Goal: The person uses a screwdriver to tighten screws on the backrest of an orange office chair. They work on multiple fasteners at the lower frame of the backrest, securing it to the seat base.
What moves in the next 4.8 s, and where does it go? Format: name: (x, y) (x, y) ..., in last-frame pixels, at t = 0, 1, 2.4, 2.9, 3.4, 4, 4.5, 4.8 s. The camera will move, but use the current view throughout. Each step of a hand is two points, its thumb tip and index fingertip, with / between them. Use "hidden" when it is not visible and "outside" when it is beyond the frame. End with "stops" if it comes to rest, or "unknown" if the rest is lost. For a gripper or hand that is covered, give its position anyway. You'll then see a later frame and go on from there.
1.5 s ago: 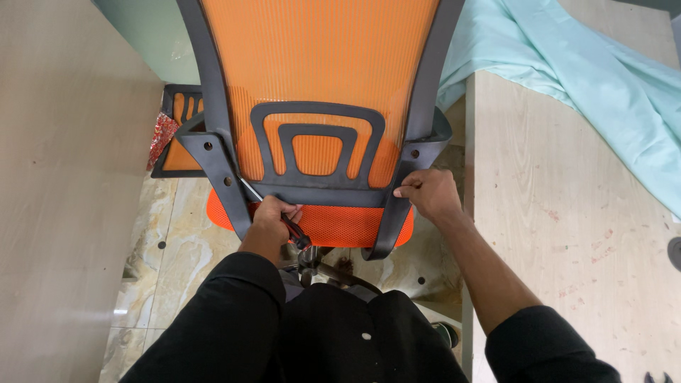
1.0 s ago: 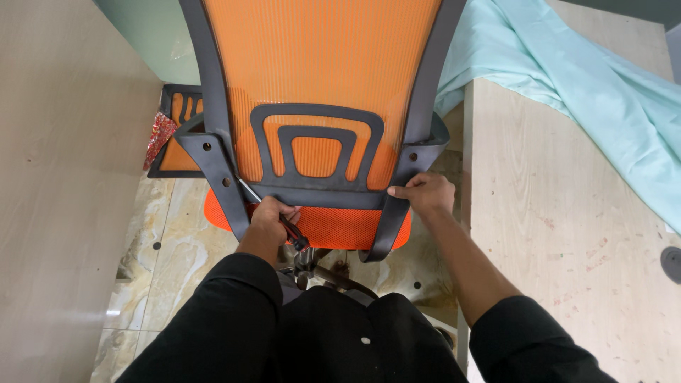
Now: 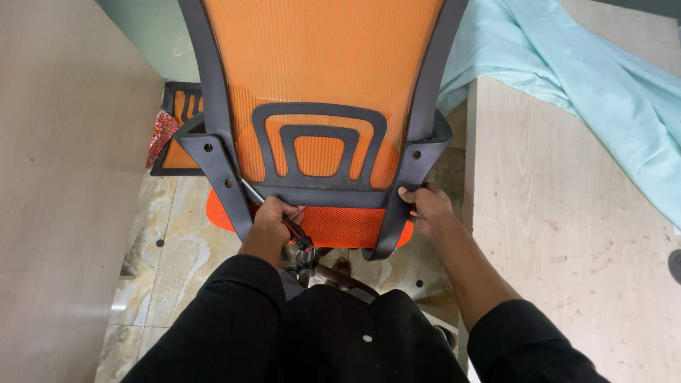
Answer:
red and black screwdriver: (280, 214) (317, 212) (429, 207) (427, 191) (426, 173) (427, 144) stops
small metal screw: hidden (396, 187) (402, 184) (404, 173) (404, 157) (403, 139) stops
orange mesh chair backrest: (320, 85) (326, 80) (313, 67) (316, 59) (315, 43) (316, 30) stops
left hand: (291, 208)/(291, 200) (275, 196)/(284, 194) (287, 195)/(287, 188) (289, 186)/(289, 179) (293, 174)/(291, 169) (297, 161)/(295, 158) stops
right hand: (400, 187)/(409, 181) (346, 227)/(339, 210) (436, 224)/(445, 207) (433, 207)/(438, 194) (432, 190)/(440, 173) (434, 154)/(437, 145) stops

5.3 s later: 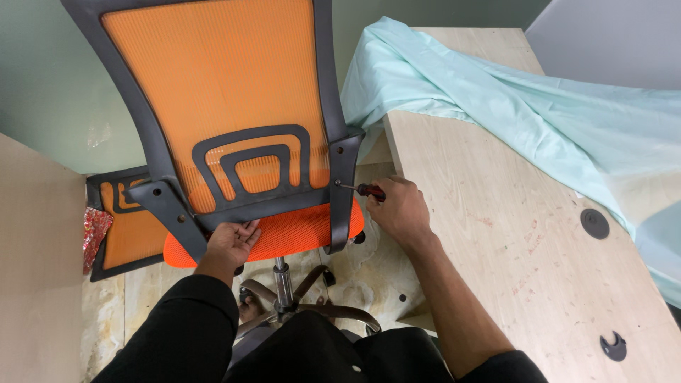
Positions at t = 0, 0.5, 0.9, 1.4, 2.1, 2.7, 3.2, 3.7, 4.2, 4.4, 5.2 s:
red and black screwdriver: (363, 189) (371, 195) (373, 195) (355, 192) (345, 186) (348, 180) (350, 174) (348, 179) (348, 176) (353, 173) (349, 184)
right hand: (373, 199)/(374, 186) (386, 196)/(386, 200) (386, 200)/(387, 200) (361, 208)/(360, 195) (343, 193)/(354, 188) (346, 174)/(358, 161) (356, 180)/(348, 167) (350, 178)/(361, 165) (344, 181)/(351, 166) (348, 178)/(353, 163) (362, 195)/(366, 190)

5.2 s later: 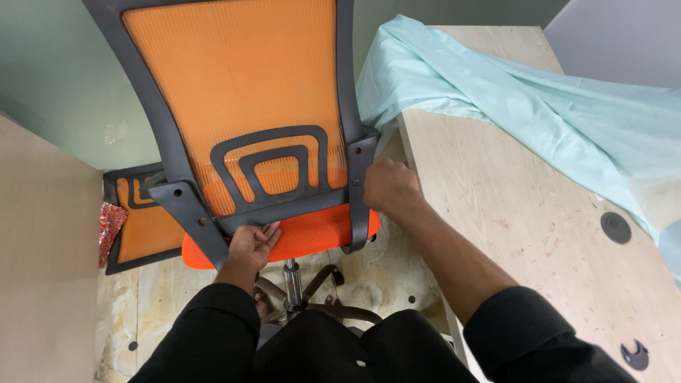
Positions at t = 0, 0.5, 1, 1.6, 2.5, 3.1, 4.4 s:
red and black screwdriver: (364, 182) (364, 186) (363, 190) (364, 193) (366, 199) (369, 197) (370, 204)
small metal screw: (355, 182) (356, 184) (357, 187) (359, 190) (361, 194) (359, 192) (361, 200)
orange mesh chair backrest: (249, 104) (244, 102) (245, 106) (245, 109) (254, 116) (254, 113) (256, 120)
left hand: (265, 237)/(267, 220) (264, 239)/(264, 220) (263, 242)/(264, 221) (265, 245)/(265, 225) (265, 246)/(268, 234) (263, 238)/(263, 232) (251, 224)/(260, 234)
right hand: (377, 193)/(380, 188) (373, 197)/(374, 193) (374, 207)/(380, 201) (372, 200)/(370, 196) (391, 227)/(385, 220) (377, 222)/(385, 211) (385, 228)/(390, 217)

